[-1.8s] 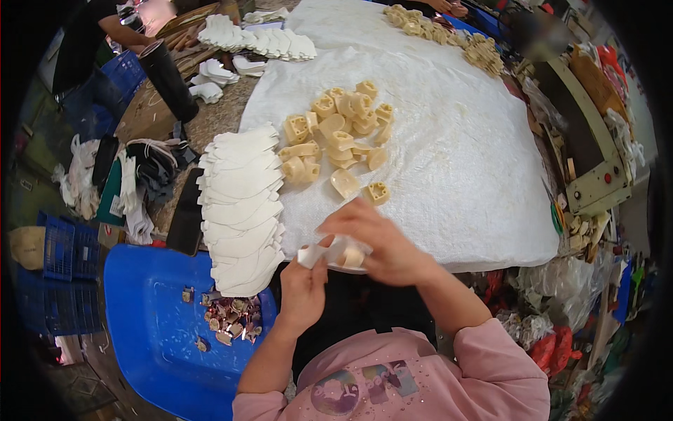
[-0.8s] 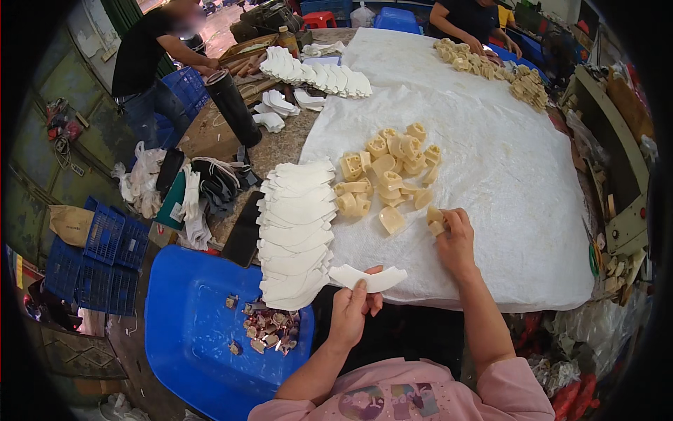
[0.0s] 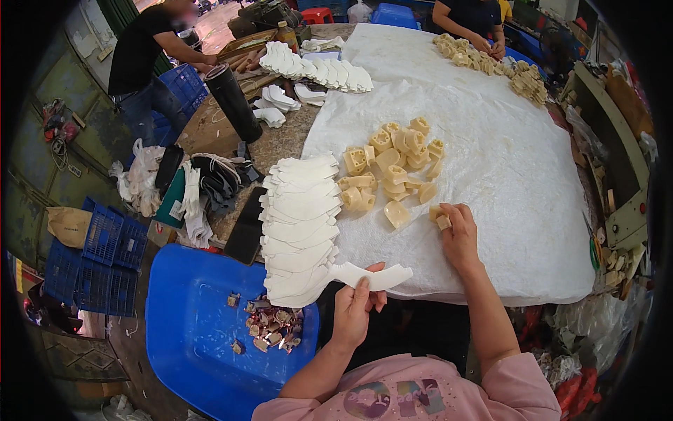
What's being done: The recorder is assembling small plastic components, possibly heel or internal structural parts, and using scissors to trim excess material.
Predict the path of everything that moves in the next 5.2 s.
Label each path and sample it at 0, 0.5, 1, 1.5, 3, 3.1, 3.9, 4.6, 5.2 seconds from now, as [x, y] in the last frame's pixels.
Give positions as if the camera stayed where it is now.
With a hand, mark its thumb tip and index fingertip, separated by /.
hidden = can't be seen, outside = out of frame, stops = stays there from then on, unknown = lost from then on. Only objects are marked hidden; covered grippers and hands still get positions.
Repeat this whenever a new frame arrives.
beige plastic heel block: [440, 217] [441, 217] [440, 218] [440, 217] [437, 220] [437, 216] [438, 217] [448, 223] [411, 297]
right hand: [445, 225]/[442, 206] [450, 225]/[445, 204] [449, 226]/[442, 206] [448, 226]/[442, 205] [440, 225]/[440, 209] [440, 224]/[440, 207] [441, 222]/[440, 206] [448, 229]/[450, 210] [414, 295]/[421, 286]

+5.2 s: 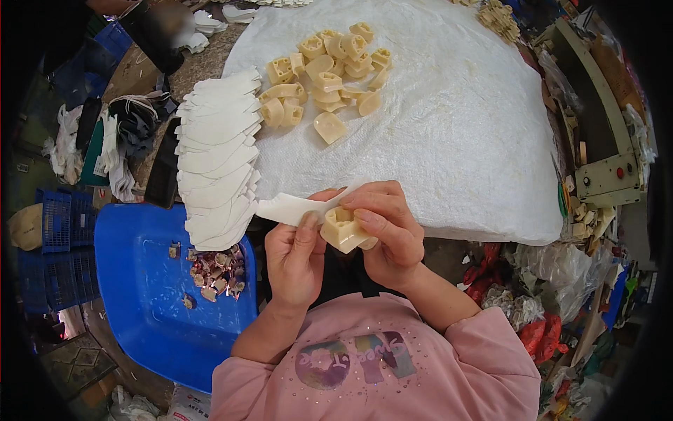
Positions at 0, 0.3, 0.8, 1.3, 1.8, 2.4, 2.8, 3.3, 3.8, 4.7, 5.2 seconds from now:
beige plastic heel block: [342, 228] [345, 231] [342, 216] [335, 210] [335, 215] [341, 233] [338, 237] [335, 235] [329, 231] [349, 248] [357, 230]
white-backed metallic pink wrap strip: [305, 209] [311, 212] [314, 209] [321, 208] [331, 213] [333, 228] [331, 230] [328, 228] [325, 226] [363, 227] [363, 223]
left hand: [303, 214]/[326, 190] [308, 220]/[334, 192] [307, 220]/[330, 193] [312, 215]/[320, 204] [322, 233]/[323, 206] [333, 234]/[328, 221] [335, 227]/[327, 226] [336, 239]/[324, 234] [331, 237]/[323, 236] [337, 256]/[339, 256] [346, 242]/[348, 238]
right hand: [350, 225]/[355, 213] [350, 227]/[358, 218] [349, 214]/[353, 202] [356, 227]/[348, 220] [354, 225]/[348, 219] [349, 238]/[348, 230] [357, 242]/[351, 235] [347, 240]/[344, 233] [337, 247]/[336, 237] [383, 234]/[365, 222] [378, 234]/[360, 224]

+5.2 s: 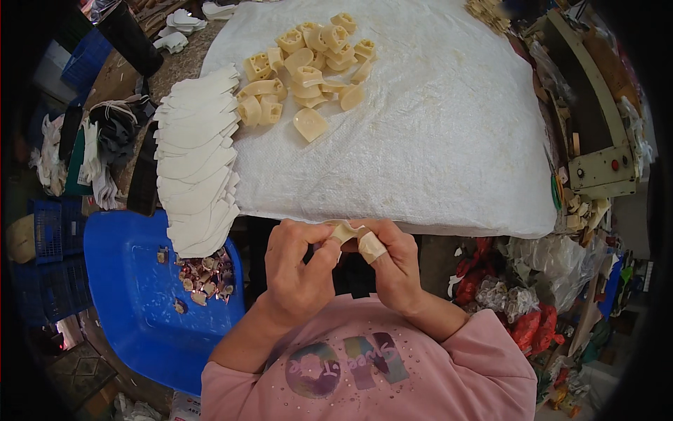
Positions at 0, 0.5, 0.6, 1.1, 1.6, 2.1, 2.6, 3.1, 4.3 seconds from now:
beige plastic heel block: [343, 234] [341, 252] [331, 256] [334, 227] [350, 239] [349, 239] [352, 249] [364, 257] [331, 248]
white-backed metallic pink wrap strip: [349, 226] [348, 246] [341, 250] [339, 214] [333, 238] [335, 234] [345, 244] [356, 256] [323, 228]
left hand: [332, 247]/[333, 243] [333, 256]/[329, 260] [333, 259]/[332, 261] [330, 233]/[327, 225] [349, 235]/[345, 228] [352, 252]/[348, 247] [347, 246]/[358, 208] [348, 259]/[354, 205] [290, 250]/[315, 187]
right hand: [365, 237]/[347, 227] [345, 250]/[332, 221] [347, 255]/[334, 224] [357, 213]/[342, 194] [354, 228]/[355, 224] [363, 236]/[347, 209] [345, 264]/[340, 236] [357, 240]/[348, 241] [353, 219]/[313, 208]

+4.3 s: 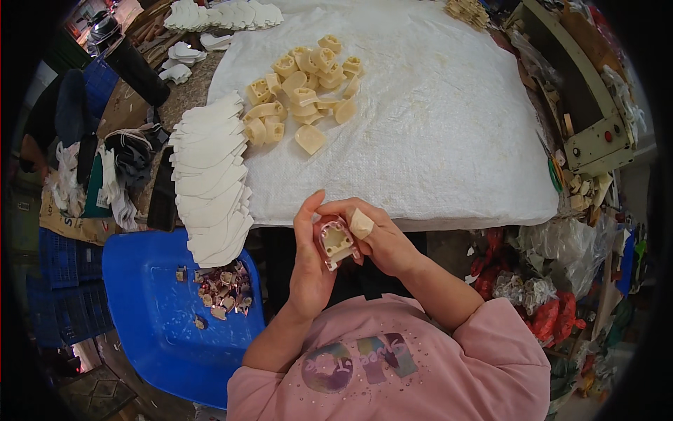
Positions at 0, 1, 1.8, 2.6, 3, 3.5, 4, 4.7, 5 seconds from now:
beige plastic heel block: [336, 242] [325, 240] [328, 224] [340, 237] [347, 238] [362, 226] [372, 208] [387, 199] [374, 203]
white-backed metallic pink wrap strip: [328, 224] [321, 229] [327, 221] [333, 248] [351, 251] [362, 208] [365, 198] [384, 187] [369, 191]
scissors with green and yellow handles: [554, 169] [554, 169] [554, 169] [554, 169] [554, 169] [554, 169] [554, 169] [550, 164] [534, 177]
left hand: [299, 243]/[319, 190] [311, 234]/[314, 204] [343, 274]/[309, 193] [345, 245]/[341, 212] [365, 237]/[345, 219] [367, 224]/[353, 209] [367, 200]/[369, 184] [370, 192]/[382, 177] [359, 199]/[372, 175]
right hand: [353, 214]/[319, 209] [333, 243]/[317, 216] [325, 239]/[334, 217] [346, 227]/[349, 221] [357, 218]/[345, 221] [370, 211]/[353, 204] [494, 172]/[497, 164] [562, 176]/[564, 154] [526, 173]/[543, 150]

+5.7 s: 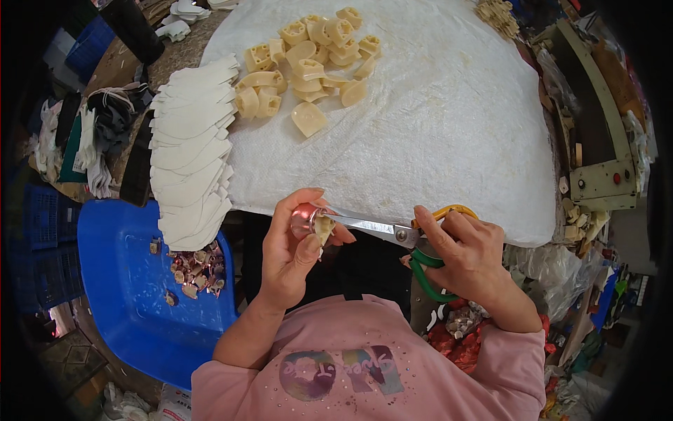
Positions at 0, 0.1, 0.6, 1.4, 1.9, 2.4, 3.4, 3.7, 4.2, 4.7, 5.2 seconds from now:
beige plastic heel block: [316, 224] [318, 223] [319, 221] [316, 225] [317, 228] [314, 236] [284, 254] [290, 253] [299, 248] [305, 247] [306, 249]
white-backed metallic pink wrap strip: [303, 219] [309, 219] [305, 215] [303, 215] [310, 213] [314, 218] [286, 238] [291, 236] [295, 239] [302, 241] [301, 235]
scissors with green and yellow handles: [404, 234] [408, 234] [397, 233] [389, 225] [395, 224] [394, 230] [395, 245] [389, 245] [379, 238] stops
left hand: [317, 239]/[318, 189] [327, 240]/[321, 191] [324, 228]/[316, 187] [300, 219]/[317, 188] [292, 210]/[331, 192] [297, 211]/[343, 206] [270, 225]/[299, 228] [278, 225]/[304, 229] [282, 222]/[309, 225] [290, 226]/[305, 228] [283, 222]/[315, 224]
right hand: [417, 259]/[417, 210] [421, 260]/[419, 210] [395, 256]/[405, 209] [394, 242]/[398, 205] [394, 239]/[400, 203] [395, 242]/[399, 210] [393, 258]/[401, 218] [387, 258]/[393, 219] [399, 244]/[389, 212] [407, 234]/[393, 215] [392, 231]/[390, 208]

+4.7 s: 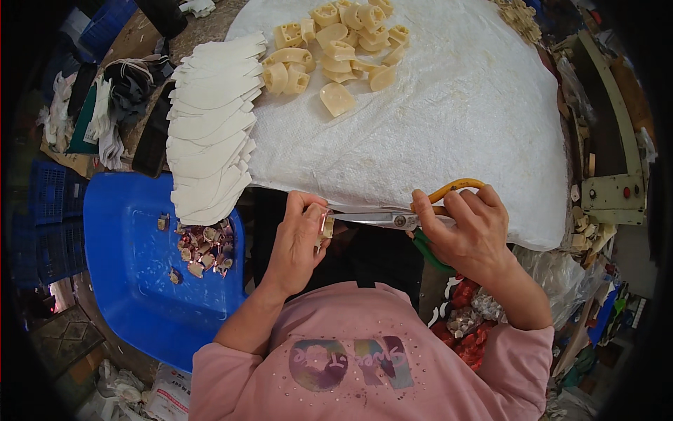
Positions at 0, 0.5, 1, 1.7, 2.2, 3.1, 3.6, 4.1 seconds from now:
beige plastic heel block: [325, 227] [326, 229] [327, 238] [336, 254] [325, 241] [333, 226] [271, 221] [194, 250]
white-backed metallic pink wrap strip: [322, 221] [322, 214] [328, 222] [340, 240] [330, 225] [339, 217] [266, 202] [190, 235]
scissors with green and yellow handles: [403, 221] [401, 218] [409, 216] [417, 226] [420, 258] [566, 208] [565, 246] [565, 246]
left hand: [312, 204]/[326, 208] [305, 200]/[338, 204] [316, 199]/[344, 218] [339, 218]/[360, 251] [321, 207]/[348, 227] [326, 206]/[339, 203] [238, 200]/[275, 184] [165, 243]/[190, 218]
right hand: [428, 222]/[417, 201] [412, 218]/[413, 194] [425, 200]/[420, 190] [433, 203]/[424, 199] [431, 241]/[427, 231] [565, 219]/[571, 212] [537, 201]/[543, 187] outside

